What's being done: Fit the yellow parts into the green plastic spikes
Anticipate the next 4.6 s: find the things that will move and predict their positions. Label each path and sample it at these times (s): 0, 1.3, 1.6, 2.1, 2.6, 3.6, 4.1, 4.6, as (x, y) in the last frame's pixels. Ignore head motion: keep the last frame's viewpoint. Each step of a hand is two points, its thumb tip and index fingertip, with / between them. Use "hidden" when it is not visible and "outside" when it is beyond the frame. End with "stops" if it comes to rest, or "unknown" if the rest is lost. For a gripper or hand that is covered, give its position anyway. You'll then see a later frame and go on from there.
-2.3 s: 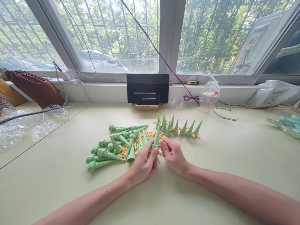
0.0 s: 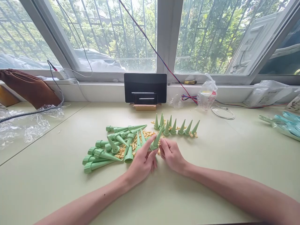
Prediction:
left hand: (158, 149)/(156, 136) (157, 148)/(160, 139) (157, 147)/(161, 142) (157, 147)/(160, 143) (157, 147)/(159, 140) (156, 147)/(159, 141) (157, 147)/(159, 148) (156, 147)/(159, 140)

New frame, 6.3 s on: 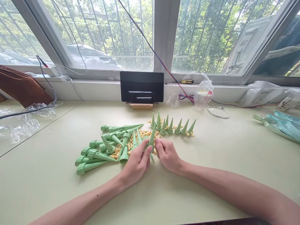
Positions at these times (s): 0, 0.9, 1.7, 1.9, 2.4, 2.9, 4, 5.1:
left hand: (153, 147)/(156, 143) (152, 147)/(151, 152) (153, 147)/(156, 144) (153, 148)/(155, 141) (153, 148)/(157, 145) (153, 147)/(151, 156) (149, 146)/(150, 135) (148, 142)/(152, 139)

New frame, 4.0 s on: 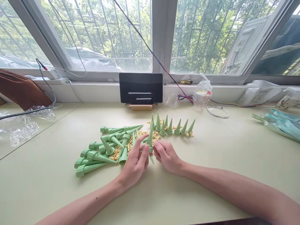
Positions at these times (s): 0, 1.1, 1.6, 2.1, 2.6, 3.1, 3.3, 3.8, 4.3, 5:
green plastic spike: (150, 138) (150, 139) (153, 140) (153, 143) (151, 143) (151, 144) (150, 144) (150, 145) (151, 145) (152, 144)
left hand: (149, 146)/(150, 136) (147, 143)/(151, 140) (147, 144)/(151, 140) (156, 151)/(155, 141) (154, 149)/(155, 141) (153, 149)/(154, 143) (154, 149)/(155, 144) (153, 149)/(154, 145) (153, 151)/(155, 144) (153, 154)/(155, 143)
right hand: (155, 141)/(159, 155) (154, 142)/(158, 152) (156, 141)/(159, 151) (155, 142)/(160, 152) (153, 143)/(158, 152) (151, 142)/(155, 149) (151, 143)/(154, 149) (152, 143)/(154, 149) (152, 144)/(152, 148) (153, 145)/(150, 146)

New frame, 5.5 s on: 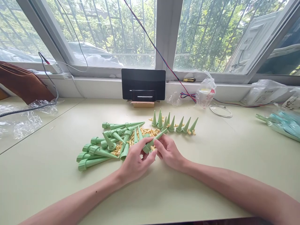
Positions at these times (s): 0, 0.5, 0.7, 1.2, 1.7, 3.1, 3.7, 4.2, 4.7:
green plastic spike: (154, 141) (154, 141) (154, 141) (153, 141) (154, 141) (150, 135) (151, 134) (151, 136) (153, 136)
small yellow plastic valve: (153, 148) (153, 148) (153, 148) (152, 148) (152, 147) (153, 139) (154, 139) stops
left hand: (155, 150)/(156, 142) (154, 150)/(157, 141) (154, 151)/(157, 141) (154, 151)/(157, 141) (154, 150)/(156, 141) (152, 144)/(150, 129) (151, 144)/(151, 133) stops
right hand: (155, 141)/(153, 144) (154, 143)/(152, 143) (154, 143)/(152, 143) (154, 143)/(151, 143) (155, 141)/(152, 143) (155, 137)/(157, 145) (155, 137)/(158, 145) (156, 137)/(161, 147) (156, 136)/(160, 147)

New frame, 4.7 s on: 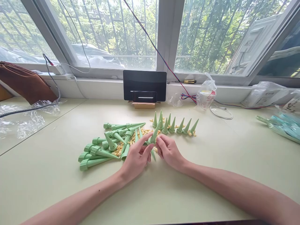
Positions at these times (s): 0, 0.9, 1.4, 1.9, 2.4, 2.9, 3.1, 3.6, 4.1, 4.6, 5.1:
green plastic spike: (154, 137) (153, 137) (156, 136) (157, 138) (156, 138) (154, 136) (155, 137) (155, 138) (155, 139) (158, 143) (159, 142)
small yellow plastic valve: (156, 142) (154, 144) (158, 145) (157, 146) (156, 147) (155, 146) (155, 146) (155, 146) (154, 146) (158, 151) (160, 149)
left hand: (154, 145)/(153, 133) (153, 143)/(155, 136) (153, 145)/(159, 144) (155, 146)/(158, 152) (153, 146)/(157, 150) (155, 144)/(157, 143) (154, 143)/(156, 144) (150, 142)/(156, 145) (151, 141)/(156, 147) (154, 145)/(154, 155) (150, 143)/(153, 148)
right hand: (157, 137)/(161, 147) (155, 141)/(162, 149) (153, 146)/(163, 152) (153, 147)/(162, 152) (152, 148)/(162, 153) (156, 141)/(160, 148) (161, 137)/(162, 148) (158, 140)/(159, 151) (159, 139)/(159, 150) (161, 134)/(164, 143) (164, 134)/(163, 142)

